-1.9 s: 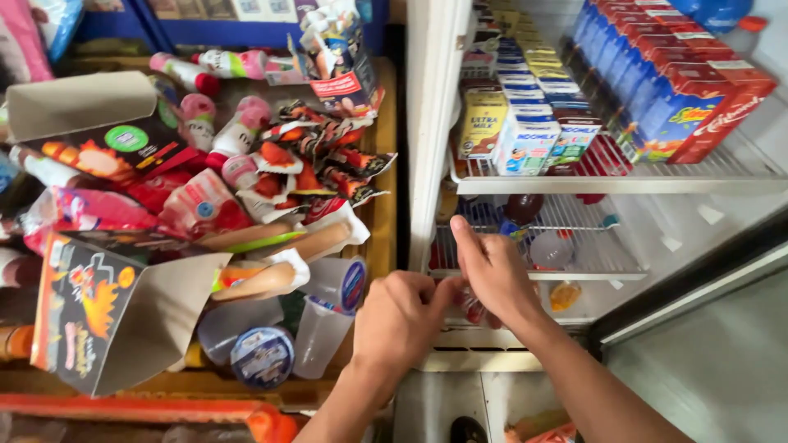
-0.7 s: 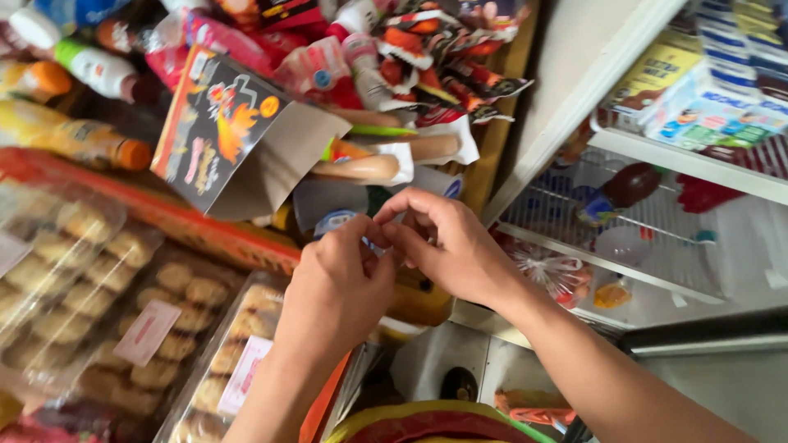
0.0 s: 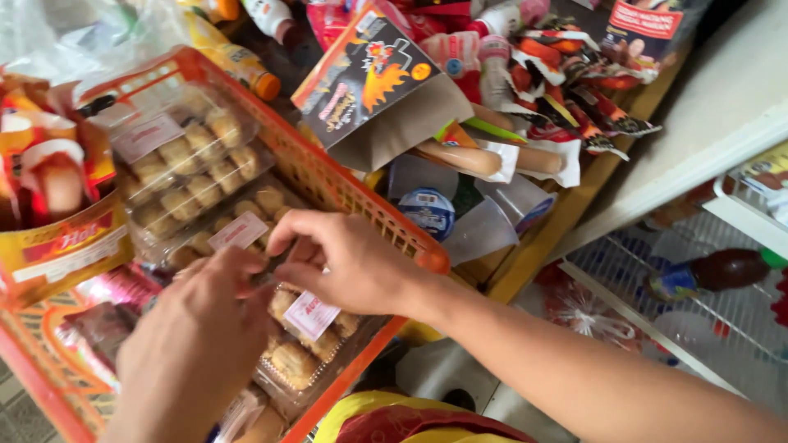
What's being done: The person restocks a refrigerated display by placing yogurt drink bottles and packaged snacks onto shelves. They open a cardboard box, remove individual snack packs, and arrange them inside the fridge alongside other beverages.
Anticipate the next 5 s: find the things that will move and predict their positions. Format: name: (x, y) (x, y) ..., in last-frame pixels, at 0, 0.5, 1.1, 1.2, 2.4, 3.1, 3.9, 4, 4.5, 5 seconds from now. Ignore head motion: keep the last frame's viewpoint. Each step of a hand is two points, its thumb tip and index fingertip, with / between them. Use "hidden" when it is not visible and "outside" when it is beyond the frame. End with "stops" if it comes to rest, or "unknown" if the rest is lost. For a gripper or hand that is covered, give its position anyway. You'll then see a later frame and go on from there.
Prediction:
pink yogurt pouch with blue cap: (123, 289) (123, 289) (123, 289) (129, 290) (413, 43) outside hidden hidden hidden outside
purple berry yogurt pouch with blue cap: (98, 338) (98, 338) (50, 374) (52, 363) (445, 106) outside outside outside outside outside
left hand: (268, 287)/(254, 266) (82, 374)/(95, 319) (96, 367)/(97, 325) (94, 370)/(99, 326) (426, 125)/(389, 71) outside outside outside outside outside
right hand: (278, 277)/(275, 253) (165, 378)/(176, 287) (146, 372)/(155, 283) (133, 360)/(167, 272) outside outside unknown

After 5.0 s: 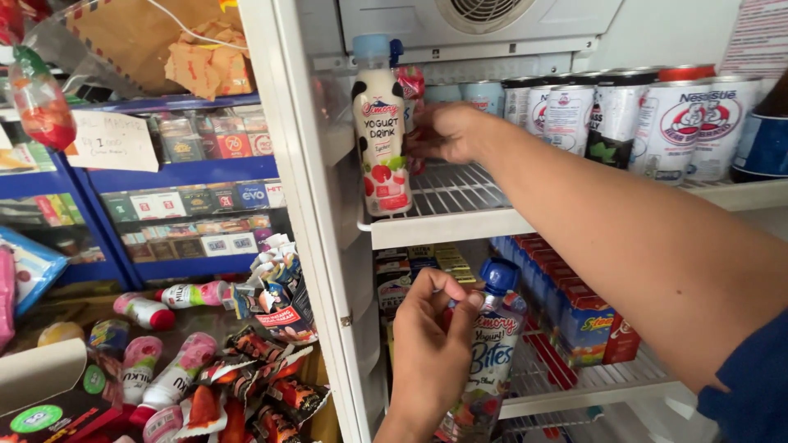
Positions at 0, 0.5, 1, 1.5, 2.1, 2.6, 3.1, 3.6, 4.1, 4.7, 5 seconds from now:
pink yogurt pouch with blue cap: (410, 105) (399, 112) (412, 160) (412, 160) (412, 160) hidden hidden hidden hidden hidden hidden
purple berry yogurt pouch with blue cap: (486, 363) (471, 408) outside (575, 315) (518, 96) (410, 123) (402, 125) (403, 120) (399, 116) (332, 152) (332, 152)
left hand: (475, 298)/(463, 301) (468, 318)/(456, 323) (497, 292)/(479, 298) (473, 123)/(449, 131) (469, 163)/(440, 153) (422, 255)/(402, 236) (431, 266)/(413, 252) (423, 274)/(404, 258) (413, 285)/(394, 270) (408, 314)/(385, 295) (404, 332)/(378, 311)
right hand: (419, 117)/(412, 118) (410, 129)/(396, 132) (486, 125)/(483, 107) (550, 239)/(531, 237) (497, 117)/(492, 123) (409, 146)/(408, 149) (413, 161)/(401, 161) (416, 161)/(397, 158) (417, 158)/(402, 158) (423, 165)/(425, 156) (421, 168)/(405, 125)

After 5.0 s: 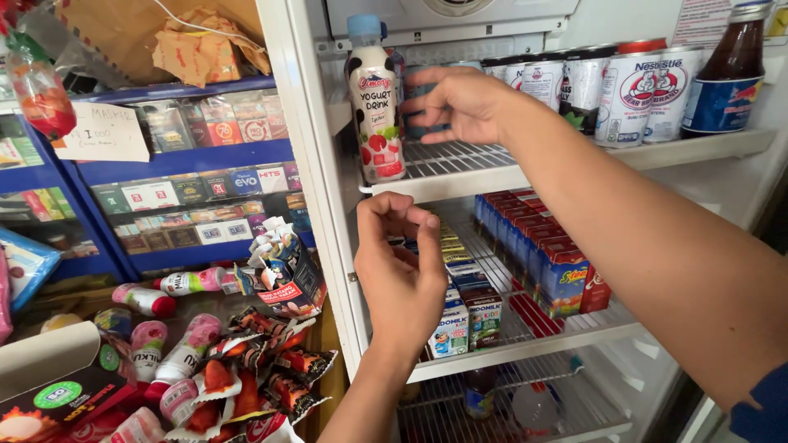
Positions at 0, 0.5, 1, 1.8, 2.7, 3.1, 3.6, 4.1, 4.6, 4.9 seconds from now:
cow-print yogurt drink bottle: (374, 103) (380, 102) (400, 96) (367, 116) hidden hidden hidden hidden hidden hidden
left hand: (430, 218)/(408, 203) (417, 227)/(393, 212) (407, 231)/(386, 215) (375, 311)/(355, 300) outside outside outside outside outside outside
right hand: (426, 112)/(408, 80) (377, 145)/(379, 119) (392, 135)/(400, 115) (386, 151)/(417, 94) outside outside outside outside (147, 437)/(144, 400) (153, 422)/(165, 406)

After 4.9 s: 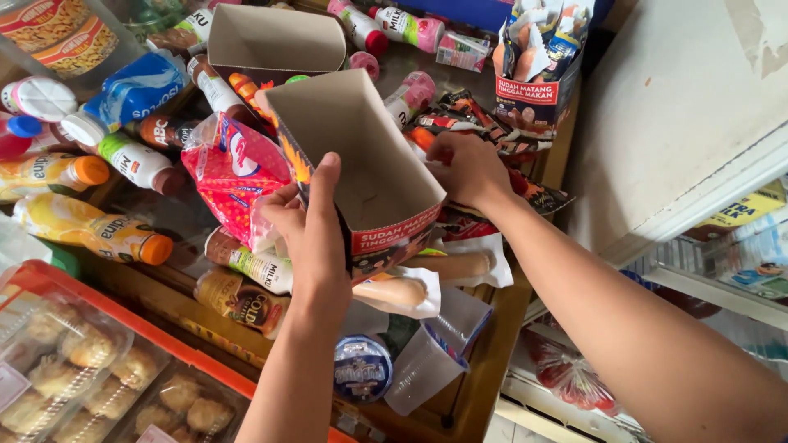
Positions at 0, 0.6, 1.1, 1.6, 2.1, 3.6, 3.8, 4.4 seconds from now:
black cardboard sausage box with flame graphic: (355, 172) (375, 157) (376, 149) (377, 148) (359, 135) (365, 159) (354, 169) (362, 168)
black and red sausage pack: (428, 141) (510, 67) (418, 204) (396, 206) (388, 194) (401, 217) (405, 218) hidden
black and red sausage pack: hidden hidden hidden hidden (448, 117) (458, 168) (444, 182) (423, 198)
left hand: (326, 164)/(299, 185) (340, 152)/(327, 121) (355, 178)/(377, 143) (391, 202)/(402, 192) (382, 182)/(395, 186) (427, 211)/(400, 202) (413, 211)/(403, 178) (448, 218)/(423, 182)
right hand: (425, 170)/(434, 160) (614, 7)/(573, 28) (394, 160)/(403, 166) (485, 127)/(436, 137) (453, 131)/(467, 100) (439, 161)/(461, 155) (424, 180)/(446, 181) (502, 98)/(470, 136)

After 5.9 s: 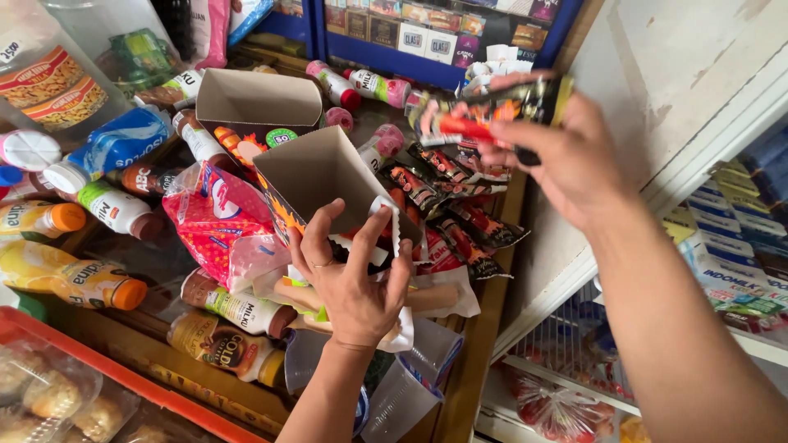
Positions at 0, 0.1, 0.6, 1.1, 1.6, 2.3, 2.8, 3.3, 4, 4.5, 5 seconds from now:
black cardboard sausage box with flame graphic: (326, 194) (326, 194) (314, 194) (318, 193) (326, 181) (330, 174) (330, 190) (327, 204) (317, 201) (321, 192) (321, 176)
black and red sausage pack: hidden hidden (367, 254) (360, 250) (361, 236) (365, 232) (363, 244) (361, 256) hidden hidden hidden
black and red sausage pack: (385, 224) (386, 223) (384, 235) (380, 225) (381, 210) (383, 206) (383, 219) (384, 231) (384, 237) (383, 224) (386, 213)
black and red sausage pack: (492, 113) (475, 94) (343, 200) (331, 221) (329, 210) (332, 205) (333, 214) (328, 226) hidden hidden hidden
black and red sausage pack: hidden hidden hidden hidden (408, 181) (417, 177) (451, 107) (392, 138) (342, 218) (332, 223) (335, 213)
left hand: (403, 250)/(386, 215) (402, 248)/(384, 215) (398, 249)/(344, 215) (395, 249)/(340, 208) (397, 239)/(346, 203) (396, 236)/(348, 198) (396, 246)/(346, 209) (394, 257)/(343, 220) (402, 254)/(354, 185) (400, 249)/(366, 202) (402, 241)/(369, 194)
right hand: (497, 134)/(498, 94) (489, 114)/(491, 66) (323, 202)/(330, 162) (339, 158)/(326, 189) (414, 174)/(428, 149) (413, 202)/(434, 177) (463, 113)/(488, 94) (407, 130)/(441, 54) (385, 212)/(351, 187) (424, 160)/(422, 144) (429, 208)/(423, 171)

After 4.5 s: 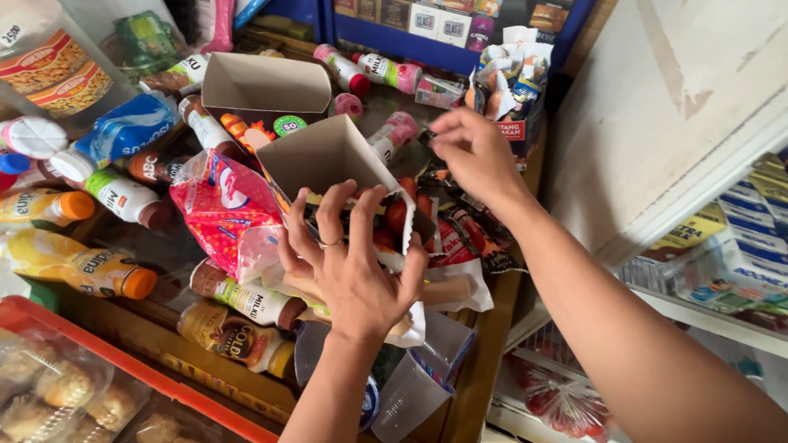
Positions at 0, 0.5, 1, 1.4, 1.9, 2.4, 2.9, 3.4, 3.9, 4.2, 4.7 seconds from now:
black cardboard sausage box with flame graphic: (332, 182) (332, 166) (333, 166) (334, 175) (326, 179) (334, 174) (334, 175) (337, 175) (337, 175) (334, 182) (319, 171)
black and red sausage pack: (398, 217) (400, 204) (400, 204) (401, 208) (402, 217) (410, 210) (414, 210) (414, 209) (414, 211) (416, 213) hidden
black and red sausage pack: (345, 215) (348, 204) (350, 204) (351, 211) (348, 212) (345, 213) (342, 214) (340, 214) (343, 213) (378, 213) hidden
black and red sausage pack: hidden (432, 177) (444, 165) (445, 33) (386, 162) (394, 166) (391, 171) (391, 169) (391, 171) (392, 173) hidden
black and red sausage pack: hidden hidden hidden (482, 195) (478, 196) (475, 197) (474, 197) (485, 201) (496, 70) (397, 81) (357, 190)
left hand: (414, 242)/(379, 193) (417, 233)/(383, 184) (416, 233)/(385, 185) (418, 238)/(384, 191) (421, 240)/(382, 191) (430, 233)/(381, 155) (434, 230)/(402, 182) (434, 230)/(405, 184) (435, 236)/(403, 178) (436, 236)/(336, 166) (419, 231)/(318, 155)
right hand: (439, 148)/(437, 132) (441, 198)/(435, 160) (439, 164)/(434, 116) (447, 35)/outside (383, 166)/(382, 154) (427, 158)/(407, 148) (469, 195)/(476, 170) (470, 204)/(486, 173) (479, 49)/(525, 11) (388, 74)/(444, 25) (340, 190)/(352, 162)

